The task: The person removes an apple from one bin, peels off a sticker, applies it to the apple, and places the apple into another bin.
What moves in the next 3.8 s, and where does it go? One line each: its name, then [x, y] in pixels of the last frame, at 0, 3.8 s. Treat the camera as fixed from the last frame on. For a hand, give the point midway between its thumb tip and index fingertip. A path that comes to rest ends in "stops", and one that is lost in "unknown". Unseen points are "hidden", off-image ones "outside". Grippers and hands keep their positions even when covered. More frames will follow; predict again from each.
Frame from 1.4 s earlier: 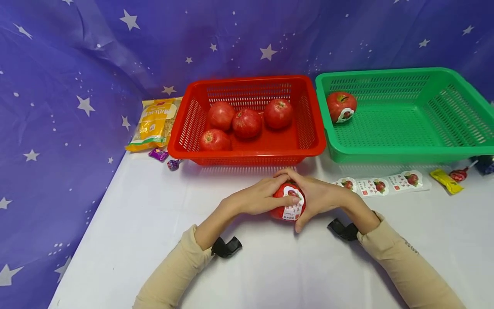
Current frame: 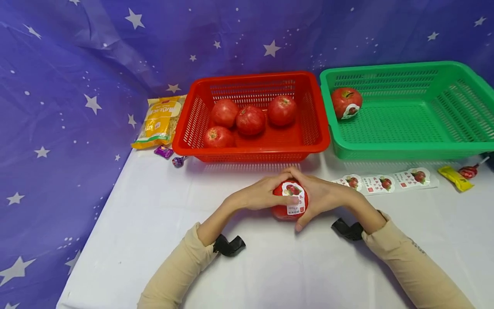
red apple: [289, 200] [354, 125]
red apple: [283, 111] [283, 137]
left hand: [297, 191] [199, 137]
right hand: [285, 204] [278, 145]

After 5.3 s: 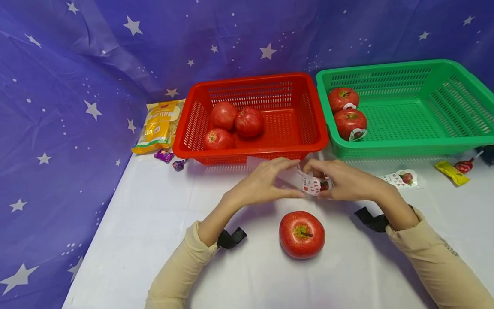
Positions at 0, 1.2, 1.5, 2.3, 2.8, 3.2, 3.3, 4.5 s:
red apple: [302, 234] [302, 234] [302, 234] [306, 237] [292, 197] [291, 196] [291, 196] [304, 212]
white apple-print sticker: [315, 185] [305, 174] [303, 171] [325, 162] [308, 194] [302, 200] [300, 200] [304, 214]
sticker backing strip: [324, 182] [297, 179] [310, 180] stops
left hand: [303, 189] [281, 179] [297, 169] [313, 240] [301, 183] [300, 182] [302, 183] [309, 217]

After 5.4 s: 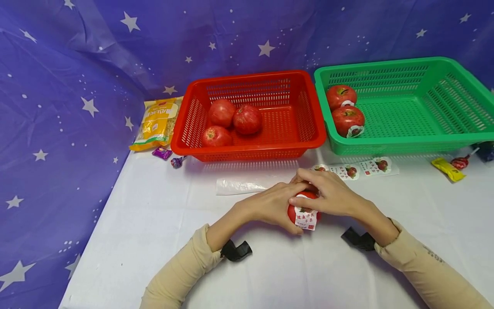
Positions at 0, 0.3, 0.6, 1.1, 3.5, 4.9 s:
red apple: [304, 209] [304, 208] [304, 208] [304, 219] [371, 98] [372, 97]
white apple-print sticker: [306, 213] [305, 210] [304, 211] [307, 229] [369, 109] [369, 108]
left hand: [309, 214] [308, 212] [308, 214] [322, 163] [336, 121] [194, 131]
right hand: [291, 196] [293, 198] [295, 193] [293, 220] [371, 71] [253, 113]

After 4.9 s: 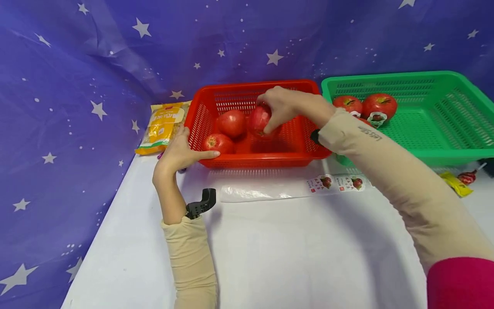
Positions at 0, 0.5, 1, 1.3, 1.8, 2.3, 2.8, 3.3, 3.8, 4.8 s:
red apple: [263, 121] [296, 211] [298, 221] [302, 221] [310, 225] stops
white apple-print sticker: [321, 183] [321, 183] [321, 183] [321, 183] [319, 185] [319, 186] [312, 186] [310, 187] [309, 189] [314, 186]
left hand: [201, 137] [203, 138] [239, 150] [295, 222] [310, 200] [304, 188] [305, 191] [307, 184] [307, 186] [313, 179]
right hand: [261, 120] [294, 212] [300, 256] [317, 211] [319, 187] [316, 194] [312, 193] [311, 190] [310, 192] [313, 185]

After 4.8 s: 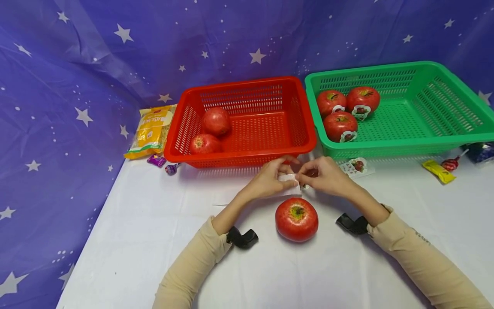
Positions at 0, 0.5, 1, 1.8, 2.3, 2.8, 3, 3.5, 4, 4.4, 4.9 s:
red apple: [296, 220] [296, 220] [296, 220] [296, 220] [294, 190] [289, 189] [288, 189] [294, 191] [296, 196] [297, 200] [298, 201]
white apple-print sticker: [299, 181] [305, 171] [308, 166] [329, 144] [307, 164] [293, 184] [292, 185] [297, 200] stops
left hand: [298, 174] [289, 180] [300, 168] [309, 189] [297, 185] [289, 177] [291, 183] [300, 195] [299, 200] [299, 208] [299, 210]
right hand: [298, 180] [309, 167] [312, 165] [324, 142] [306, 167] [292, 185] [290, 187] [282, 184] [282, 189] [288, 185] [288, 204]

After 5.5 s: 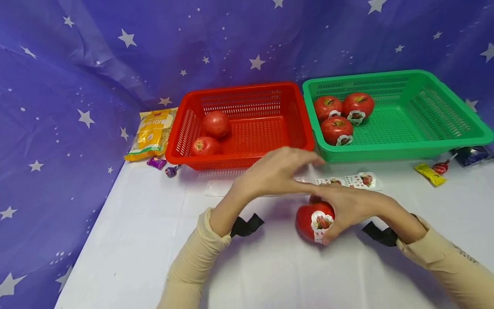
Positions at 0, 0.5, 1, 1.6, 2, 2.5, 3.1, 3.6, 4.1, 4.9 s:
red apple: [315, 221] [374, 111] [370, 119] [366, 128] stops
red apple: [206, 148] [206, 148] [206, 148] [206, 148] [206, 148] [203, 144] [201, 137] [268, 194] [291, 230] [306, 227]
white apple-print sticker: [321, 226] [379, 117] [374, 128] [369, 139] stops
left hand: [322, 177] [333, 131] unknown
right hand: [309, 215] [370, 115] unknown

